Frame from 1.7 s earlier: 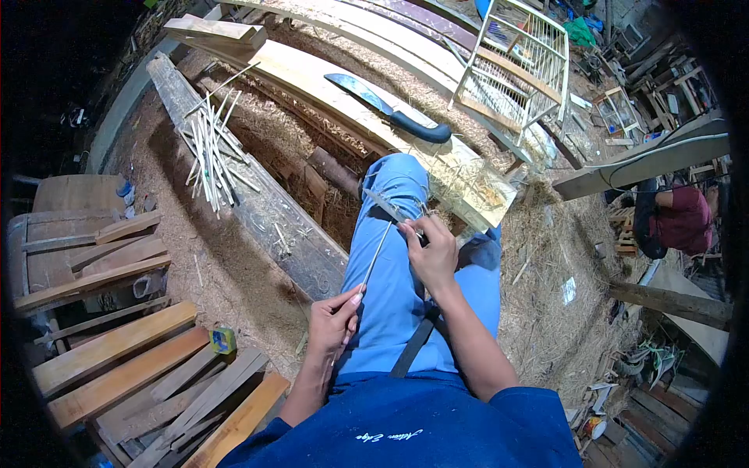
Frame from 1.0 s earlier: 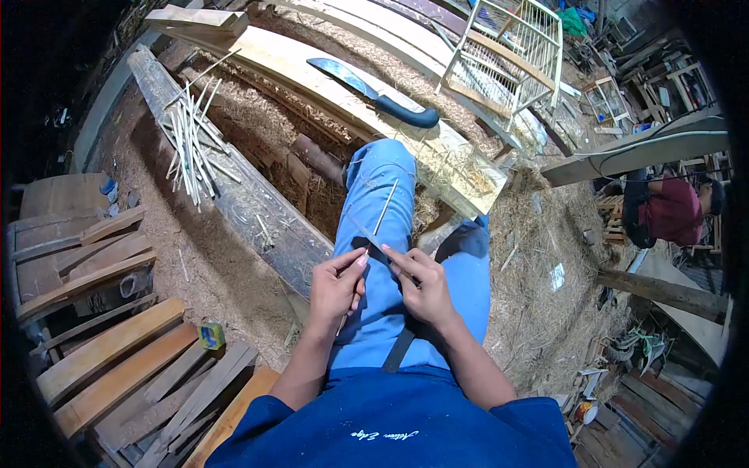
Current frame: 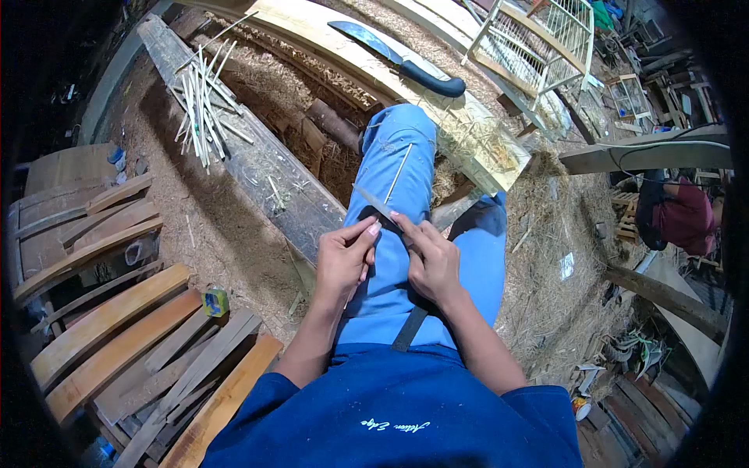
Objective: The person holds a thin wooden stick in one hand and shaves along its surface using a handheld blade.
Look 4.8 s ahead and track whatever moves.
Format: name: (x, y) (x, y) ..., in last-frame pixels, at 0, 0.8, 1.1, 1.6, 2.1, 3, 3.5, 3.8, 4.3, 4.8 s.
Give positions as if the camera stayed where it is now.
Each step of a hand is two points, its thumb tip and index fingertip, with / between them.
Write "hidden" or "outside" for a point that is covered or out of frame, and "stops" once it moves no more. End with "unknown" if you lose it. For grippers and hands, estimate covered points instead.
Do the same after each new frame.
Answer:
thin wooden stick: (384, 206) (367, 254) (386, 206) (367, 252) (392, 189) (379, 202) (374, 220) (373, 241) (370, 228) (362, 250)
small steel carving knife: (396, 223) (402, 206) (395, 218) (403, 211) (401, 204) (403, 184) (403, 185) (408, 183) (397, 200) (402, 187)
left hand: (376, 229)/(378, 219) (356, 278)/(360, 266) (378, 229)/(381, 219) (355, 281)/(359, 270) (385, 206)/(388, 198) (377, 217)/(380, 203) (366, 240)/(371, 225) (354, 268)/(363, 253) (361, 249)/(367, 235) (346, 276)/(355, 262)
right hand: (411, 243)/(397, 213) (418, 234)/(405, 200) (415, 240)/(398, 211) (418, 236)/(405, 204) (416, 227)/(403, 195) (420, 207)/(405, 176) (416, 208)/(405, 179) (419, 206)/(408, 179) (415, 221)/(399, 192) (417, 212)/(405, 183)

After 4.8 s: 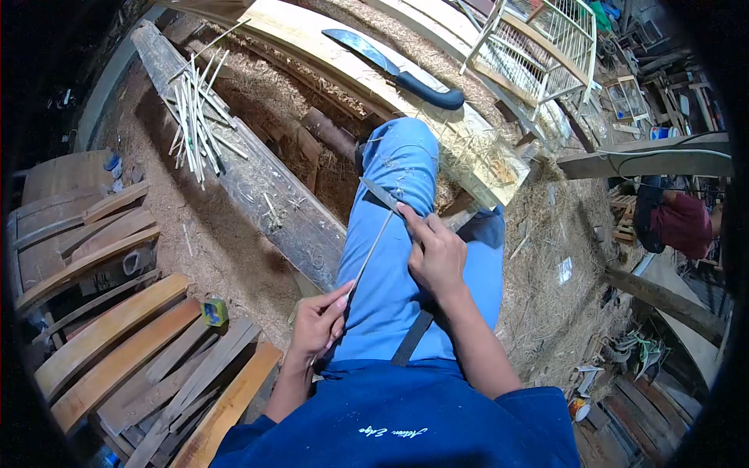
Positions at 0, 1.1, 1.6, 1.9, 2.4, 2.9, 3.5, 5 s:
thin wooden stick: (360, 273) (360, 286) (389, 278) (406, 269) (416, 317) (443, 346) (396, 298) (429, 328)
small steel carving knife: (400, 209) (422, 216) (433, 237) (469, 262) (470, 349) (510, 397) (481, 370) (499, 393)
left hand: (345, 299)/(353, 284) (341, 311)/(353, 295) (386, 293)/(397, 283) (404, 279)/(417, 275) (424, 321)/(433, 306) (458, 371)/(484, 333) (399, 330)/(428, 315) (440, 343)/(458, 328)
right hand: (416, 234)/(403, 205) (416, 225)/(413, 207) (409, 241)/(411, 252) (479, 260)/(453, 237) (466, 361)/(437, 322) (522, 416)/(471, 328) (481, 392)/(424, 269) (504, 420)/(463, 313)

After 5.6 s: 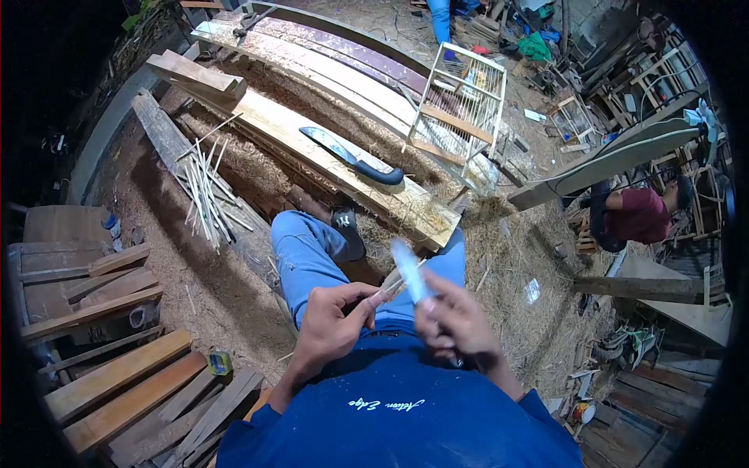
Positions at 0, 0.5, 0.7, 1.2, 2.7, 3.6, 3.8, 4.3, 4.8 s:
thin wooden stick: (386, 291) (373, 245) (374, 243) (381, 258) (328, 277) stops
small steel carving knife: (423, 297) (440, 243) (423, 261) (407, 252) (339, 277) (334, 271) (337, 260) (333, 273) (332, 272)
left hand: (378, 297)/(385, 298) (367, 254)/(378, 241) (369, 252)/(383, 241) (378, 252)/(387, 238) (325, 276)/(328, 277) (322, 287)/(325, 286) (321, 283)/(323, 284) (321, 274)/(324, 275) (321, 279)/(324, 281)
right hand: (422, 309)/(403, 272) (448, 232)/(426, 220) (414, 244)/(407, 230) (407, 267)/(407, 232) (339, 279)/(343, 273) (331, 274)/(337, 271) (335, 263)/(341, 260) (330, 274)/(335, 269) (329, 274)/(335, 270)

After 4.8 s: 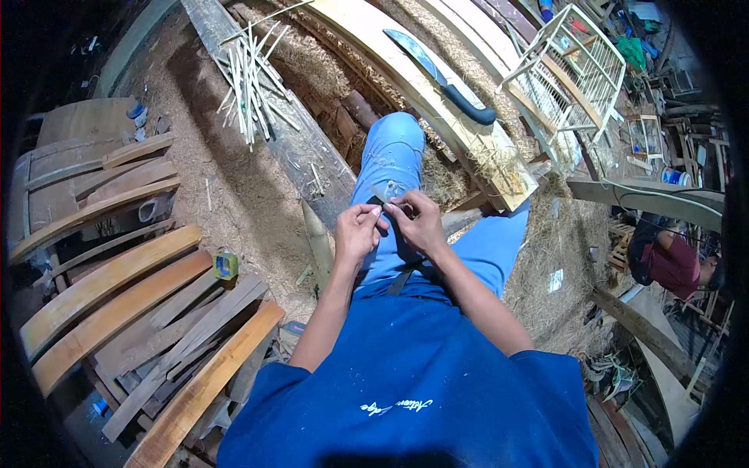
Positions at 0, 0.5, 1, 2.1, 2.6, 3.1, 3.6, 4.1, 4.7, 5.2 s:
thin wooden stick: (380, 213) (378, 219) (381, 209) (378, 210) (374, 228) (383, 205) (382, 209) (377, 219) (374, 227) (378, 217)
left hand: (377, 209)/(379, 212) (376, 221)/(378, 223) (377, 210)/(380, 212) (375, 213)/(377, 215) (372, 231)/(374, 233) (382, 207)/(383, 206) (379, 211)/(382, 213) (374, 221)/(377, 220) (372, 232)/(375, 229) (374, 219)/(378, 218)

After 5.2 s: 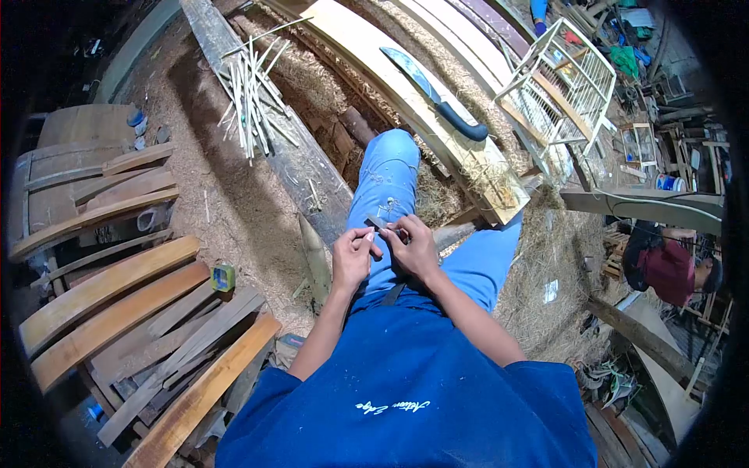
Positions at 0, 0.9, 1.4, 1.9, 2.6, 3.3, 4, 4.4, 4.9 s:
thin wooden stick: (373, 232) (371, 240) (376, 234) (370, 242) (370, 238) (370, 244) (367, 247) (373, 244) (427, 212)
small steel carving knife: (391, 230) (392, 227) (391, 234) (391, 228) (390, 233) (385, 243) (390, 237) (412, 222) (463, 208)
left hand: (370, 234)/(374, 233) (371, 245)/(371, 242) (374, 236)/(374, 234) (369, 247)/(369, 244) (371, 241)/(369, 238) (370, 245)/(368, 245) (366, 252)/(365, 250) (371, 252)/(372, 252) (420, 219)/(424, 223)
right hand: (386, 231)/(394, 229) (386, 229)/(395, 227) (386, 237)/(395, 234) (386, 229)/(395, 229) (384, 236)/(394, 234) (381, 246)/(392, 241) (383, 237)/(394, 235) (405, 216)/(403, 221) (437, 200)/(431, 211)

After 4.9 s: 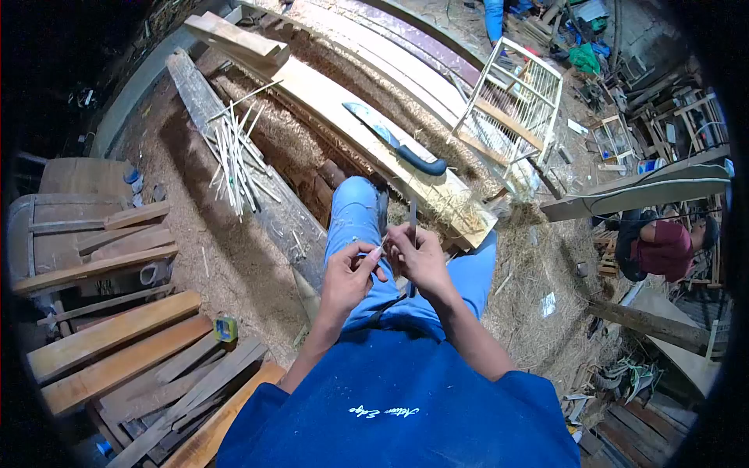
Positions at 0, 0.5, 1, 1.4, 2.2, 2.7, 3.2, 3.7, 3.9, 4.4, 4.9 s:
thin wooden stick: (382, 246) (411, 243) (410, 277) (413, 282) (410, 279) (404, 280) (407, 288) (410, 284) (406, 276) (386, 253) (381, 251)
small steel carving knife: (412, 238) (444, 280) (440, 305) (440, 308) (444, 301) (436, 310) (457, 297) (467, 297) (460, 295) (458, 271) (422, 241)
left hand: (376, 252)/(381, 256) (406, 244)/(414, 248) (407, 280)/(414, 279) (411, 286)/(414, 287) (403, 286)/(409, 289) (402, 283)/(408, 282) (398, 292)/(402, 299) (402, 283)/(402, 289) (397, 283)/(397, 291) (384, 258)/(389, 252) (388, 230)/(387, 225)
right hand: (387, 234)/(385, 244) (441, 264)/(425, 238) (438, 297)/(414, 272) (446, 299)/(434, 268) (437, 304)/(422, 268) (431, 304)/(421, 259) (454, 286)/(439, 260) (477, 272)/(457, 261) (471, 274)/(454, 256) (467, 257)/(464, 229) (416, 232)/(417, 227)

